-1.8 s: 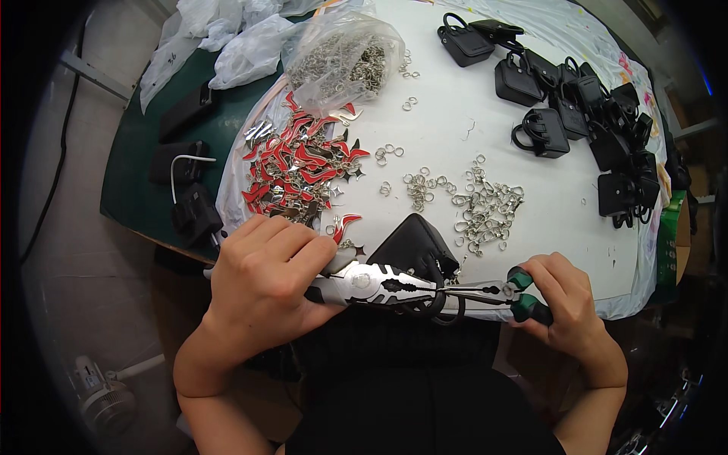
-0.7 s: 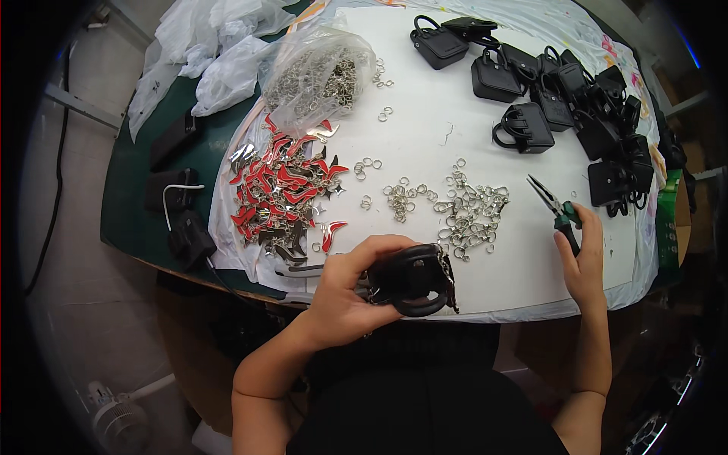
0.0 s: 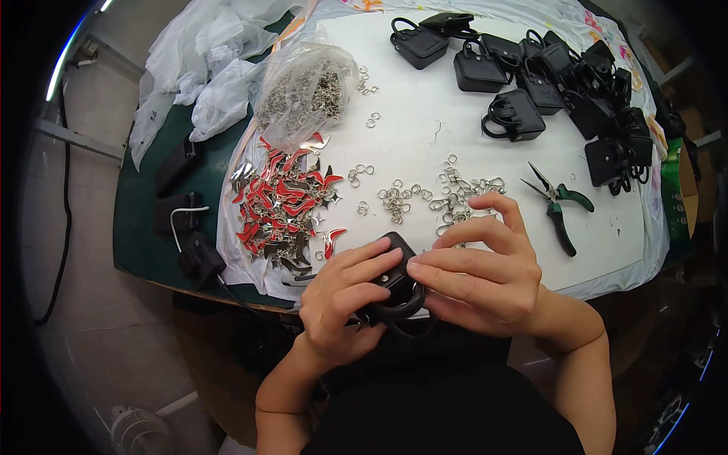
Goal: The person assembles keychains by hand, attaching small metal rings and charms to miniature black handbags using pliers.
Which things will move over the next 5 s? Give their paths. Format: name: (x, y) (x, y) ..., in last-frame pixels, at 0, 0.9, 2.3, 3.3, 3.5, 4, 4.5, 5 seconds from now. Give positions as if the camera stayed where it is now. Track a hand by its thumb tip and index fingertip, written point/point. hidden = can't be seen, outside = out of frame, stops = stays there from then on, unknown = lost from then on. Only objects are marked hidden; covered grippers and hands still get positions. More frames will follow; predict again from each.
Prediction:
miniature black handbag: (392, 282) (356, 297) (367, 289) (243, 367) (248, 360) hidden hidden hidden
miniature black handbag: (515, 116) (515, 116) (515, 116) (515, 116) (515, 116) (515, 116) (518, 115) (388, 181)
small metal jump ring: hidden hidden hidden hidden (394, 190) (429, 165) (428, 161) (445, 143)
left hand: (397, 301)/(386, 286) (376, 327)/(369, 340) (386, 323)/(378, 331) (244, 383)/(250, 357) (250, 374)/(252, 351) (393, 161)/(402, 138) (470, 119)/(485, 109) (372, 112)/(376, 130)
right hand: (432, 295)/(419, 273) (432, 322)/(419, 300) (428, 334)/(417, 315) (409, 187)/(401, 180) (402, 189)/(401, 184) (437, 171)/(429, 164) (433, 163)/(431, 154) (448, 142)/(448, 141)

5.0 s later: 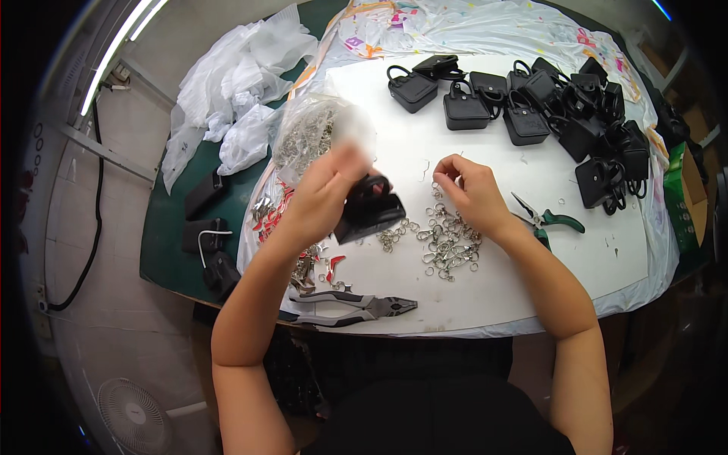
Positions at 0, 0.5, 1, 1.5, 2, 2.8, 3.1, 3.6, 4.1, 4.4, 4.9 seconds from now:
miniature black handbag: (370, 213) (367, 268) (367, 268) (367, 268) (367, 268) (367, 268) (367, 268) (367, 268) (367, 268) (367, 270) (364, 297)
silver lobster clasp: hidden hidden (442, 187) (376, 189) (382, 198) (377, 204) (378, 200) (391, 209) (392, 225) (425, 229) (420, 291)
small metal jump ring: (435, 180) (460, 192) (463, 197) (463, 199) (400, 215) (399, 222) (391, 220) (397, 202) (394, 218) (424, 219) (399, 301)
left hand: (361, 157)/(365, 172) (428, 217)/(435, 207) (440, 195)/(441, 190) (369, 174)/(373, 176) (368, 183)/(375, 186) (368, 191)/(374, 189) (369, 191)/(375, 190) (360, 194)/(365, 175) (389, 222)/(387, 216) (377, 299)/(372, 225) (360, 322)/(365, 227)
right hand: (437, 178)/(438, 178) (464, 192)/(455, 191) (469, 194)/(460, 195) (468, 191)/(449, 195) (407, 218)/(397, 210) (402, 218)/(401, 225) (394, 218)/(393, 222) (400, 204)/(402, 203) (397, 223)/(401, 217) (424, 227)/(425, 220) (401, 307)/(406, 300)

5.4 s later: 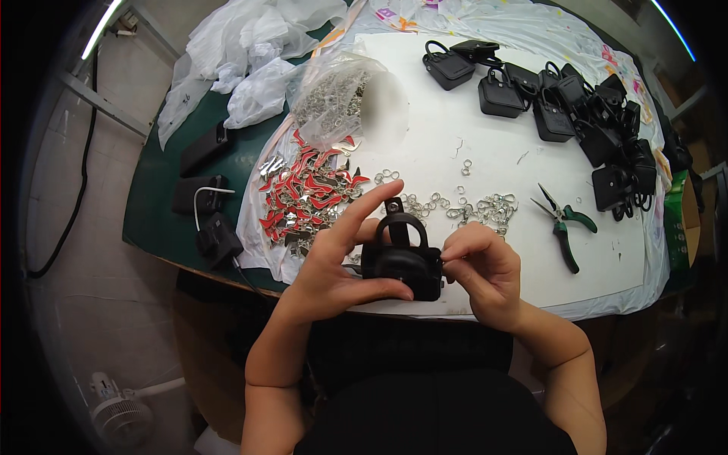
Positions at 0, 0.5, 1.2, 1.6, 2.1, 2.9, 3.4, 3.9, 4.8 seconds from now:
grey-handled combination pliers: hidden hidden (354, 304) (367, 275) (377, 282) (367, 273) (355, 281) (350, 289) (352, 293)
green-handled needle-nose pliers: (561, 217) (561, 217) (561, 217) (561, 217) (561, 217) (568, 221) (508, 288) (504, 294) (504, 294)
miniature black handbag: (403, 264) (403, 269) (455, 266) (447, 280) (440, 270) (443, 273) (431, 281) (425, 284) (431, 287)
silver lobster clasp: hidden hidden hidden hidden hidden (446, 261) (437, 266) (432, 270) (438, 274)
small metal jump ring: (441, 263) (438, 260) (482, 261) (462, 279) (452, 283) (438, 280) (430, 287) (424, 293) (437, 297)
left hand: (411, 292)/(396, 184) (404, 302)/(378, 210) (341, 321)/(316, 306) (325, 302)/(317, 271) (327, 311)/(322, 282) (329, 286)/(335, 248) (328, 292)/(315, 260) (315, 304)/(312, 266) (337, 310)/(320, 270)
right hand: (439, 271)/(442, 258) (440, 269)/(444, 259) (480, 262)/(490, 252) (461, 283)/(470, 272) (455, 286)/(462, 279) (565, 245)/(580, 210) (521, 304)/(530, 249) (520, 312)/(526, 251) (520, 313)/(527, 264)

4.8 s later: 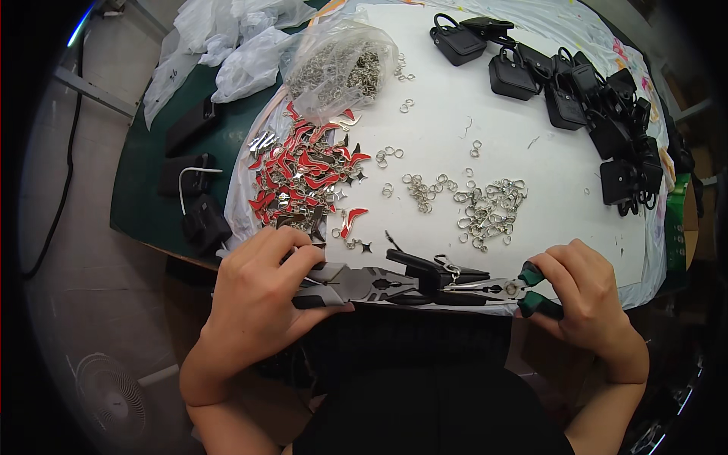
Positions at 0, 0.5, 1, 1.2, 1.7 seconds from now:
grey-handled combination pliers: (350, 286) (396, 285) stops
green-handled needle-nose pliers: (514, 290) (520, 277) (573, 191) stops
miniature black handbag: (438, 280) (435, 271) (423, 248) (428, 242) (428, 242)
left hand: (334, 303)/(315, 261) (440, 310)/(422, 243) (397, 265)/(408, 224) (384, 266)/(400, 216) (356, 174)/(353, 161)
right hand: (527, 308)/(539, 259) (522, 296)/(532, 246) (542, 198)/(557, 166) (484, 154)/(491, 146) (471, 153)/(481, 149)

